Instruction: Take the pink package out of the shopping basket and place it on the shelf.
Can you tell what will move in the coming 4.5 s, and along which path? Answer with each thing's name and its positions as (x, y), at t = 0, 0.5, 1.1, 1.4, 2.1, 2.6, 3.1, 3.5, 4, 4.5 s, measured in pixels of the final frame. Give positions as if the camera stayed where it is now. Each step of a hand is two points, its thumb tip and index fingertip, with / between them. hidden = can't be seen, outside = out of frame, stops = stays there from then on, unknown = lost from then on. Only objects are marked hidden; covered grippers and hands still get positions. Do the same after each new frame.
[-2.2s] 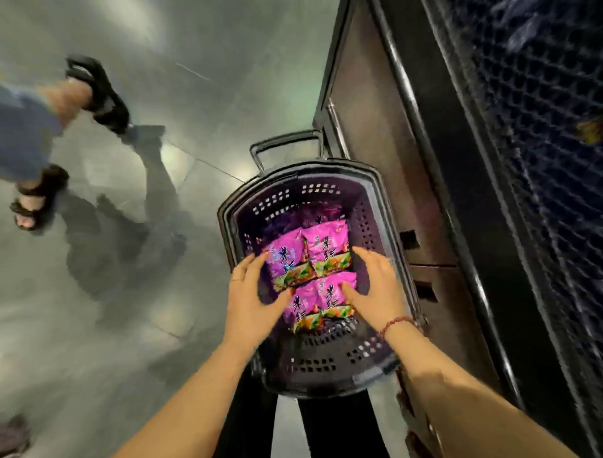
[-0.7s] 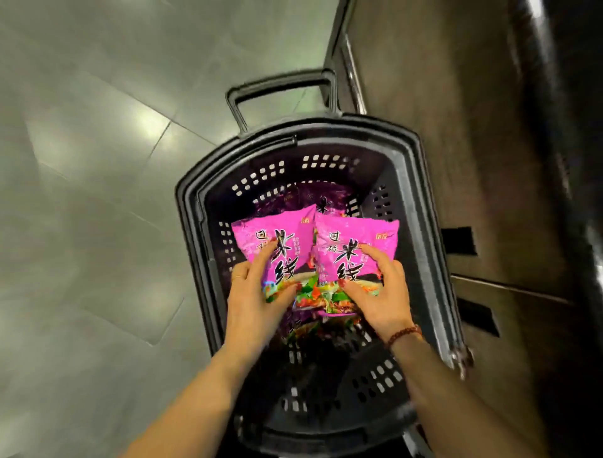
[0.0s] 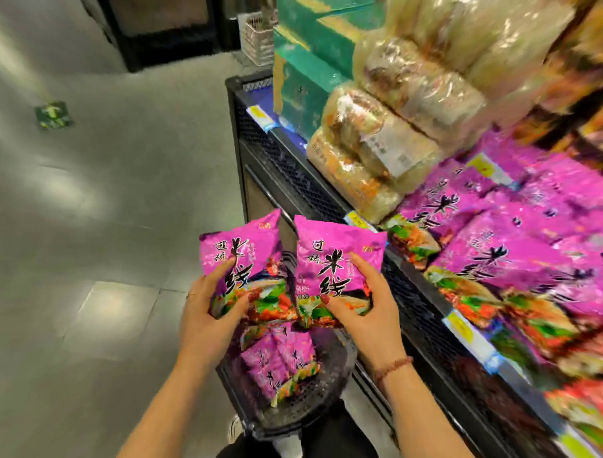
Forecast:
pink noodle package: (247, 270) (420, 253) (453, 257) (457, 261) (522, 238) (547, 193) (588, 111) (562, 114) stops
pink noodle package: (335, 272) (537, 301) (546, 319) (546, 334) (535, 329) stops
left hand: (251, 301)/(238, 261) (398, 279)/(410, 237) (430, 280)/(444, 240) (433, 281)/(452, 243) (500, 261)/(508, 219) (507, 227)/(556, 170) (479, 254)/(490, 201) (482, 253)/(488, 204) (446, 230)/(446, 201) (281, 267)/(278, 245)
right hand: (327, 304)/(344, 259) (503, 320)/(564, 292) (522, 327)/(577, 313) (498, 333)/(538, 301) (528, 272)/(581, 231) (536, 211)/(599, 168) (571, 135)/outside (552, 138)/(600, 107) (533, 144)/(562, 120) (341, 265)/(348, 236)

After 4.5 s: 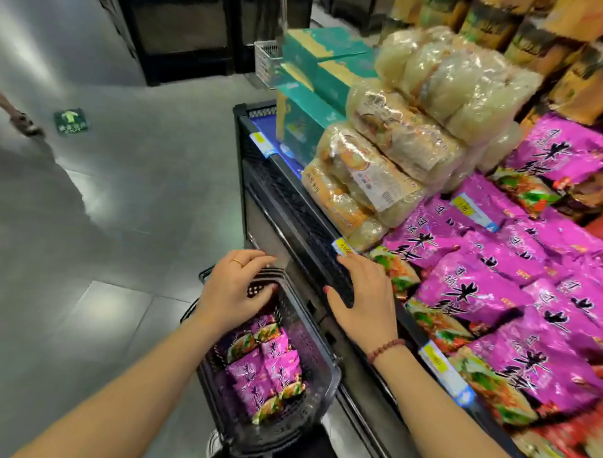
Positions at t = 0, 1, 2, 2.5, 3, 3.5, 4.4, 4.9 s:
pink noodle package: (257, 397) (257, 397) (261, 386) (249, 344) (236, 327) (360, 287) outside (599, 199)
pink noodle package: (285, 375) (285, 375) (289, 370) (288, 337) (303, 318) (427, 298) outside outside
left hand: (273, 284)/(272, 263) (268, 377)/(252, 372) (272, 386)/(250, 371) (258, 349)/(240, 328) (236, 356)/(234, 307) (351, 314)/(351, 253) (584, 209)/outside (571, 215)/outside
right hand: (329, 288)/(339, 261) (285, 365)/(283, 345) (284, 384)/(285, 356) (279, 353)/(285, 325) (286, 346)/(303, 307) (407, 327)/(447, 279) outside outside

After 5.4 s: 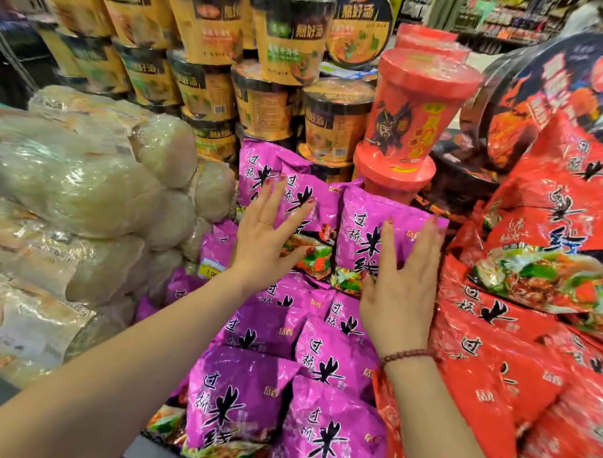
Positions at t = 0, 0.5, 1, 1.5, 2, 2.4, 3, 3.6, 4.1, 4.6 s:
pink noodle package: (306, 225) (316, 223) (332, 205) stops
pink noodle package: (382, 246) (393, 244) (394, 249) stops
left hand: (305, 243)/(310, 201) (322, 253)/(336, 212) (194, 298)/(196, 255) outside outside outside outside outside outside outside
right hand: (367, 275)/(392, 221) (345, 272)/(358, 222) (249, 295)/(264, 242) outside outside outside outside outside outside outside

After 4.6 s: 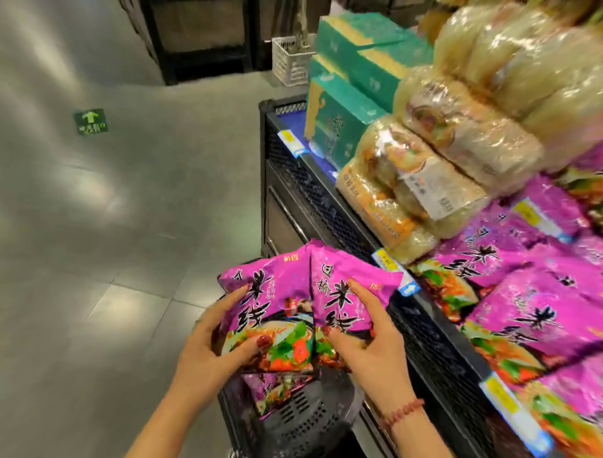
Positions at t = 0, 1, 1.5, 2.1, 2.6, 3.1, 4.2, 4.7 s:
pink noodle package: (270, 310) outside outside outside outside outside hidden hidden
pink noodle package: (349, 302) outside outside outside outside outside hidden hidden
left hand: (266, 349)/(247, 291) outside outside outside outside (583, 204)/outside (228, 344)/(215, 317) (256, 372)/(240, 354)
right hand: (325, 337)/(341, 289) outside outside outside outside (584, 242)/outside (299, 323)/(301, 285) (288, 347)/(284, 322)

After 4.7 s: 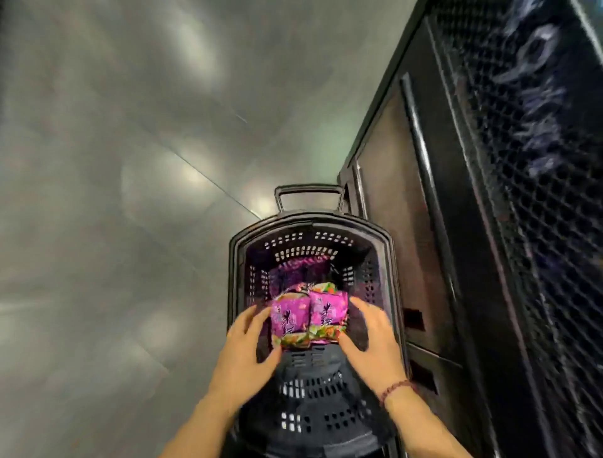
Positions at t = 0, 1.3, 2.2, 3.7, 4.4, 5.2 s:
pink noodle package: (290, 320) (290, 322) (301, 329) hidden hidden hidden
pink noodle package: (328, 315) (326, 316) (382, 350) hidden hidden hidden
left hand: (282, 345)/(270, 306) (303, 336)/(284, 306) (315, 369)/(298, 303) unknown
right hand: (338, 332)/(347, 298) (314, 330)/(325, 303) (381, 372)/(391, 341) unknown

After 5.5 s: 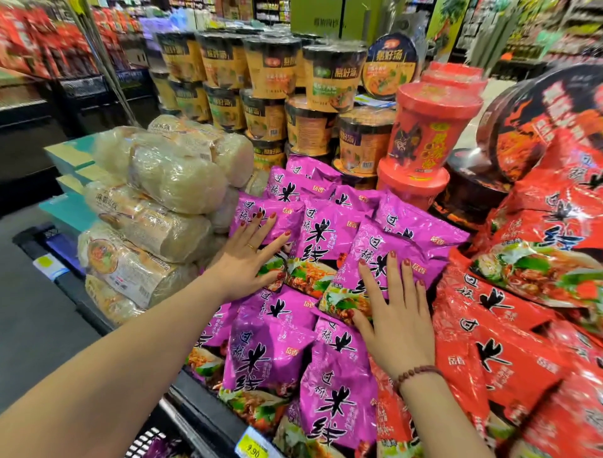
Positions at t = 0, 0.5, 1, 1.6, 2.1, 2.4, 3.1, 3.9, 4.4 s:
left hand: (283, 269)/(287, 230) (245, 281)/(253, 251) (33, 427)/(43, 388) outside outside outside outside outside outside
right hand: (355, 313)/(368, 265) (349, 309)/(364, 265) (99, 437)/(121, 378) outside/(68, 435) outside/(139, 452) outside outside outside/(153, 457) outside

